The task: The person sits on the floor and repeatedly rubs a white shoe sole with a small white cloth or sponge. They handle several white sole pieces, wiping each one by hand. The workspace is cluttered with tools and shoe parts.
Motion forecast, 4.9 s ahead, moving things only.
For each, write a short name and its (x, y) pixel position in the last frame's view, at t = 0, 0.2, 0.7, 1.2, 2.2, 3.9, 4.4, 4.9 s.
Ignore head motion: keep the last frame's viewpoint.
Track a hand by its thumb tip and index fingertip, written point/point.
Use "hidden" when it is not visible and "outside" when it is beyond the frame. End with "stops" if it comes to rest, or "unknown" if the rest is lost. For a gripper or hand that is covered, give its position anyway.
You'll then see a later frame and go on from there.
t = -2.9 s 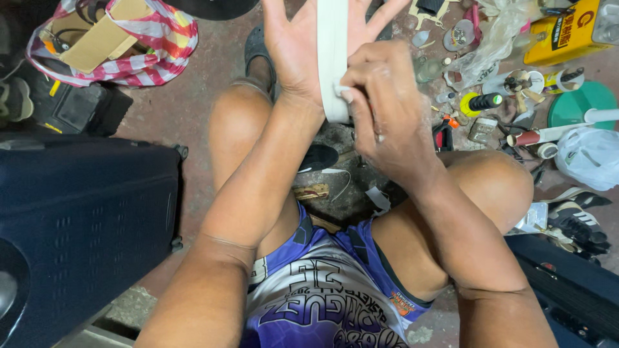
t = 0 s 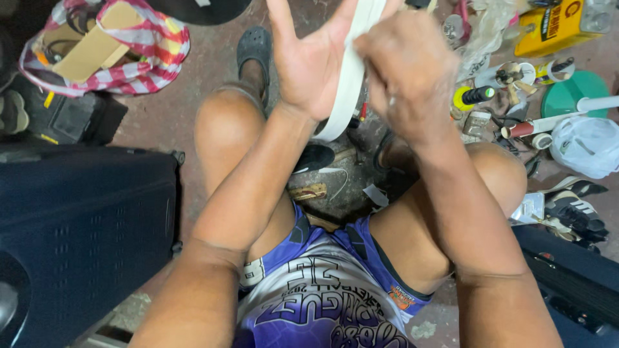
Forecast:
white rubber sole strip: (352, 63) (353, 54) (356, 57) (333, 57) (337, 72) (351, 76) (361, 70) (357, 75)
small white cloth wad: (352, 43) (399, 28) (365, 54) (334, 87) (325, 62) (350, 46) (356, 34) (362, 22)
left hand: outside (251, 2)/outside (264, 4)/outside outside (256, 10)/outside (271, 2)/outside (275, 4)/(389, 2) (273, 7)/outside
right hand: (371, 52)/(366, 41) (394, 40)/(399, 33) (369, 57)/(371, 54) (341, 89)/(342, 82) (354, 69)/(343, 65) (368, 58)/(368, 47) unknown

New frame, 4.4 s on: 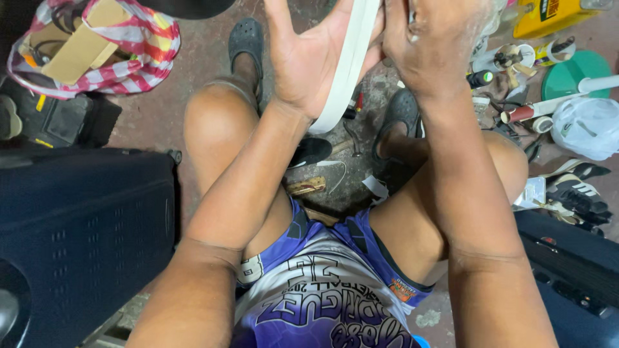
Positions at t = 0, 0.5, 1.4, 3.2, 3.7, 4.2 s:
white rubber sole strip: (353, 56) (349, 62) (334, 47) (341, 54) (341, 58) (333, 46)
small white cloth wad: (346, 18) (351, 4) (344, 58) hidden (332, 28) (329, 54)

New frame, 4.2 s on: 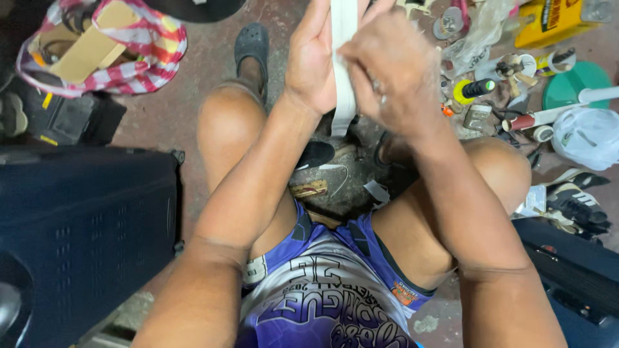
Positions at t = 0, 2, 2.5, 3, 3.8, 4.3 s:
white rubber sole strip: (343, 48) (348, 55) (347, 55) (360, 56) (365, 60) (353, 62)
small white cloth wad: (340, 56) (342, 64) (369, 65) (387, 39) (363, 50) (349, 56)
left hand: outside outside/(362, 17) outside/(355, 12) outside/(383, 15) (349, 4)/(392, 11) outside/(381, 5)
right hand: (359, 51)/(355, 46) (367, 59)/(363, 53) (376, 64)/(379, 61) (386, 43)/(385, 35) (385, 23)/(387, 26) (367, 50)/(367, 42)

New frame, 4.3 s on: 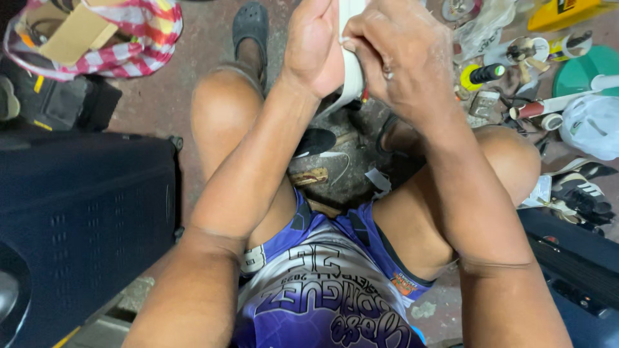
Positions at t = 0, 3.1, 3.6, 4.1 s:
small white cloth wad: (345, 42) (519, 103) (474, 108) (461, 100)
right hand: (365, 34)/(364, 26) (521, 103)/(523, 103) (478, 107)/(477, 106) (465, 101)/(465, 100)

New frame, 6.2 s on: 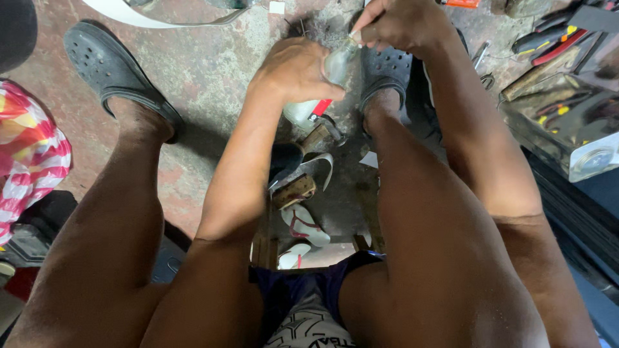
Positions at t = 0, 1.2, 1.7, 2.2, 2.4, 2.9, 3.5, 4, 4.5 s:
white rubber sole strip: (131, 14) (131, 14) (131, 14) (130, 5) outside outside (69, 298) (82, 252) (82, 292)
small white cloth wad: (356, 38) (352, 58) (369, 67) (502, 210) hidden hidden outside outside outside
small clear glass bottle: (319, 85) (274, 6) (274, 6) (274, 6) (274, 6) hidden hidden hidden hidden
left hand: (339, 97)/(328, 74) (328, 18)/outside (208, 29)/(175, 18) outside outside outside outside outside outside
right hand: (359, 37)/(358, 31) (355, 58)/(353, 52) (372, 70)/(373, 66) (509, 200)/(503, 195) unknown

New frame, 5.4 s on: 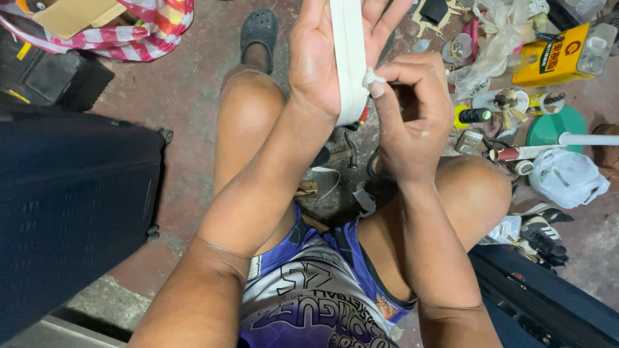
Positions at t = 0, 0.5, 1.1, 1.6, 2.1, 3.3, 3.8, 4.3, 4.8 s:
white rubber sole strip: (349, 53) (371, 65) (379, 76) (379, 80) (388, 81) (392, 81) (392, 85) stops
small white cloth wad: (372, 81) (384, 30) (390, 39) (398, 56) (414, 28) (421, 38) (414, 37) (418, 37) (422, 54)
left hand: outside (352, 4)/(403, 7) (335, 10)/(415, 3) (363, 15)/(412, 13) (381, 34)/(418, 38) (372, 25)/(425, 16) (352, 23)/(422, 21) (368, 25)/(426, 17) (386, 42)/(423, 40)
right hand: (368, 80)/(376, 80) (390, 49)/(390, 40) (396, 63)/(398, 54) (403, 60)/(405, 56) (422, 40)/(428, 35) (426, 52)/(433, 44) (426, 47)/(430, 41) (427, 48)/(432, 42) (433, 59)/(436, 54)

